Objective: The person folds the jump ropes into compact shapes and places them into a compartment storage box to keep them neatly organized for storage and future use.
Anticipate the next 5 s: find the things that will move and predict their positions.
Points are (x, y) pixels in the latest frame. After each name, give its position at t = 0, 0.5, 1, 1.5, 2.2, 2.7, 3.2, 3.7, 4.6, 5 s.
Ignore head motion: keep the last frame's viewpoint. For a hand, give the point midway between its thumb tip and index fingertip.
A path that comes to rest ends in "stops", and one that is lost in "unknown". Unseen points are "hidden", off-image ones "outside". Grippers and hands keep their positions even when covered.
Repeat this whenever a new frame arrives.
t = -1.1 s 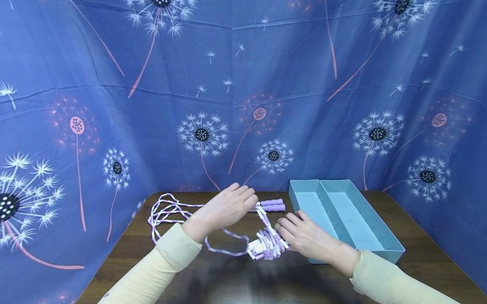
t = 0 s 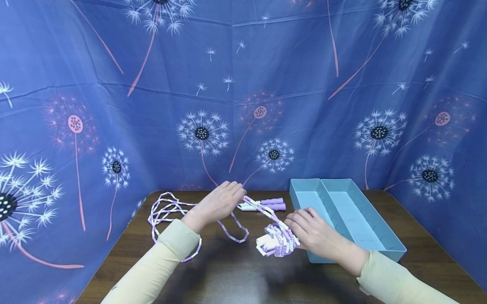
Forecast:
purple and white beaded jump rope: (280, 240) (283, 228) (290, 207) (289, 194) (287, 188) (286, 188) (285, 197) (281, 211) (270, 238) (271, 250)
left hand: (246, 199) (245, 207) (249, 217) (256, 224) (264, 232) (270, 239) (271, 240) (272, 225) (265, 212) (263, 212)
right hand: (294, 230) (294, 223) (304, 211) (305, 204) (304, 200) (304, 199) (306, 203) (305, 209) (288, 237) (287, 241)

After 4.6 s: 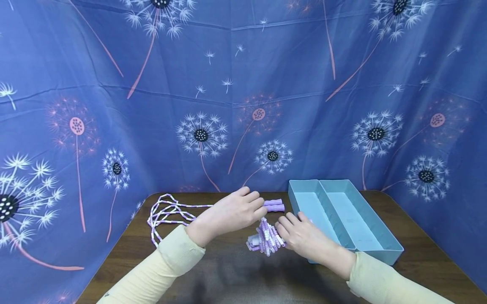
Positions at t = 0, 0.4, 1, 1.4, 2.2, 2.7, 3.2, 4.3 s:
purple and white beaded jump rope: (269, 238) (269, 249) (274, 248) (279, 236) (287, 214) (287, 205) (288, 196) (277, 197)
left hand: (263, 211) (261, 212) (261, 210) (259, 205) (260, 206) (261, 210) (263, 223) (285, 230)
right hand: (287, 237) (285, 241) (288, 235) (289, 233) (296, 216) (301, 211) (300, 207) (293, 210)

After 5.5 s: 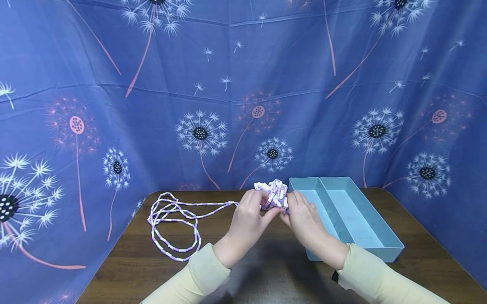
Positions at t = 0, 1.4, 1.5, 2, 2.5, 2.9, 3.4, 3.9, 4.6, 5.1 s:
purple and white beaded jump rope: (275, 193) (278, 194) (277, 194) (277, 193) (277, 193) (275, 195) (276, 193) (279, 195) (278, 200) (279, 204)
left hand: (280, 206) (280, 203) (280, 203) (279, 202) (281, 204) (284, 210) (284, 205) (283, 207) (286, 221) (283, 220)
right hand: (289, 209) (292, 208) (292, 208) (292, 208) (291, 208) (293, 210) (291, 211) (292, 210) (294, 215) (297, 217)

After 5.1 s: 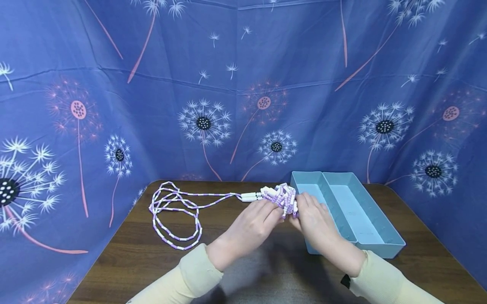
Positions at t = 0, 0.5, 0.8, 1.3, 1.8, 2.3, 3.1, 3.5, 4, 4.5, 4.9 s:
purple and white beaded jump rope: (283, 198) (304, 190) (319, 184) (339, 185) (352, 188) (353, 195) (351, 203) (350, 203) (349, 206) stops
left hand: (287, 216) (272, 208) (268, 203) (268, 200) (265, 198) (267, 199) (264, 201) (263, 201) (261, 204) stops
right hand: (300, 212) (319, 202) (333, 194) (352, 194) (366, 202) (372, 208) (372, 215) (369, 217) (366, 218) (367, 218) (363, 212)

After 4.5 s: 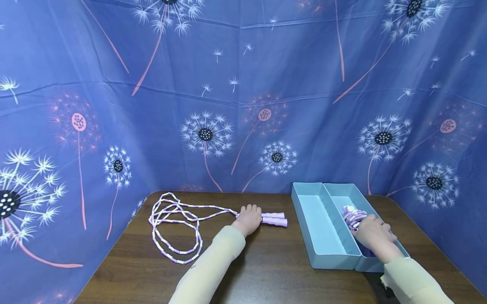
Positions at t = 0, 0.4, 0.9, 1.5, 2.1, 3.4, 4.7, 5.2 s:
purple and white beaded jump rope: (355, 218) (352, 217) (365, 221) stops
purple and white beaded jump rope: (198, 220) (199, 220) (198, 220) (200, 221) (202, 224) (203, 229) stops
left hand: (262, 216) (261, 215) (260, 211) (264, 206) (272, 211) (273, 220) stops
right hand: (370, 228) (365, 222) (345, 205) (323, 198) (296, 214) (297, 225) (291, 223) (291, 222)

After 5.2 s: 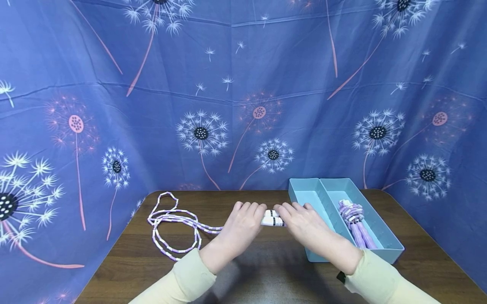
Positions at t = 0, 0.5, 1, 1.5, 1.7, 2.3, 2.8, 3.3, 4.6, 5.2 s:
purple and white beaded jump rope: (198, 225) (198, 225) (199, 225) (201, 226) (204, 227) (207, 235) (206, 237) (202, 239) (212, 244) (211, 245)
left hand: (266, 214) (265, 212) (266, 213) (254, 218) (250, 223) (246, 235) (255, 233) (270, 217) (289, 227) (278, 233)
right hand: (286, 218) (283, 218) (284, 218) (295, 208) (299, 203) (308, 192) (304, 202) (297, 207) (299, 209) (299, 212)

